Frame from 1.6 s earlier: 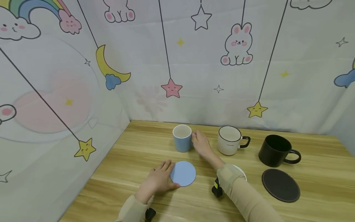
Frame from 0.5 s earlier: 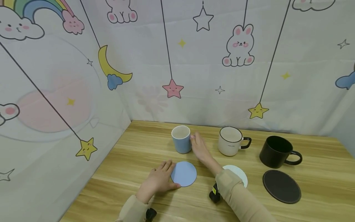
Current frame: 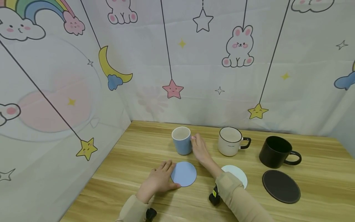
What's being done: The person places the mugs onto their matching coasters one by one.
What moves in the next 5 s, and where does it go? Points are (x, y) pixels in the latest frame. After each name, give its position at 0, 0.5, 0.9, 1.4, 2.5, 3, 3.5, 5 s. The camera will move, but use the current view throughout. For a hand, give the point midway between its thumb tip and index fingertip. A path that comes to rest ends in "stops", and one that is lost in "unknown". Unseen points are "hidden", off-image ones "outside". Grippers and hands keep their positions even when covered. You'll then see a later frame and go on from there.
blue mug: (182, 141) (182, 142) (183, 143) (184, 144) (184, 152) (184, 156) (184, 159) (183, 165)
right hand: (189, 138) (189, 139) (190, 141) (192, 143) (193, 148) (194, 153) (195, 155) (194, 160)

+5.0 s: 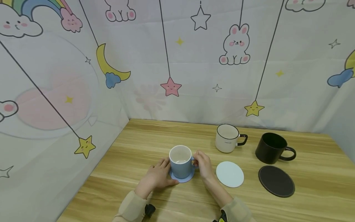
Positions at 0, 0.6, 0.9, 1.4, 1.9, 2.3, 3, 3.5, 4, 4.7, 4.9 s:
right hand: (192, 157) (192, 158) (191, 157) (190, 156) (196, 157) (205, 155) (213, 154) (221, 155) (229, 153) (238, 153) (239, 152)

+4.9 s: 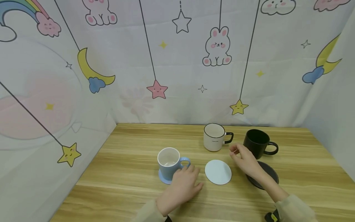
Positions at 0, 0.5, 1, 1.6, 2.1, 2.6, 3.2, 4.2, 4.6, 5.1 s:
left hand: (197, 175) (202, 172) (206, 169) (208, 168) stops
right hand: (226, 150) (228, 145) (229, 139) (227, 134) (224, 132) (222, 130) (221, 131) stops

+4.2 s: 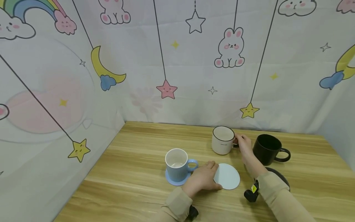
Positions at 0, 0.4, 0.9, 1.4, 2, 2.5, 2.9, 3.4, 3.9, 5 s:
white mug with black rim and handle: (223, 140) (223, 141) (222, 140) (222, 140) (222, 143) (222, 143) (224, 144) (226, 147) (229, 150) (231, 160)
right hand: (231, 136) (231, 136) (231, 136) (230, 137) (231, 138) (231, 138) (234, 140) (237, 143) (240, 147) (245, 156)

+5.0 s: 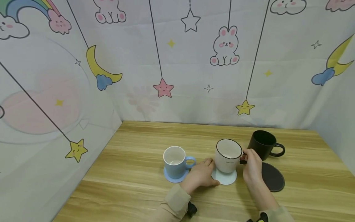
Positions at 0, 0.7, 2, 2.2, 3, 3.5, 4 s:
white mug with black rim and handle: (228, 156) (229, 160) (226, 164) stops
left hand: (213, 171) (212, 171) (212, 170) (212, 170) (211, 176) (211, 181) (215, 184)
right hand: (241, 152) (242, 155) (237, 158) (237, 158) (236, 153) (246, 154) (253, 156)

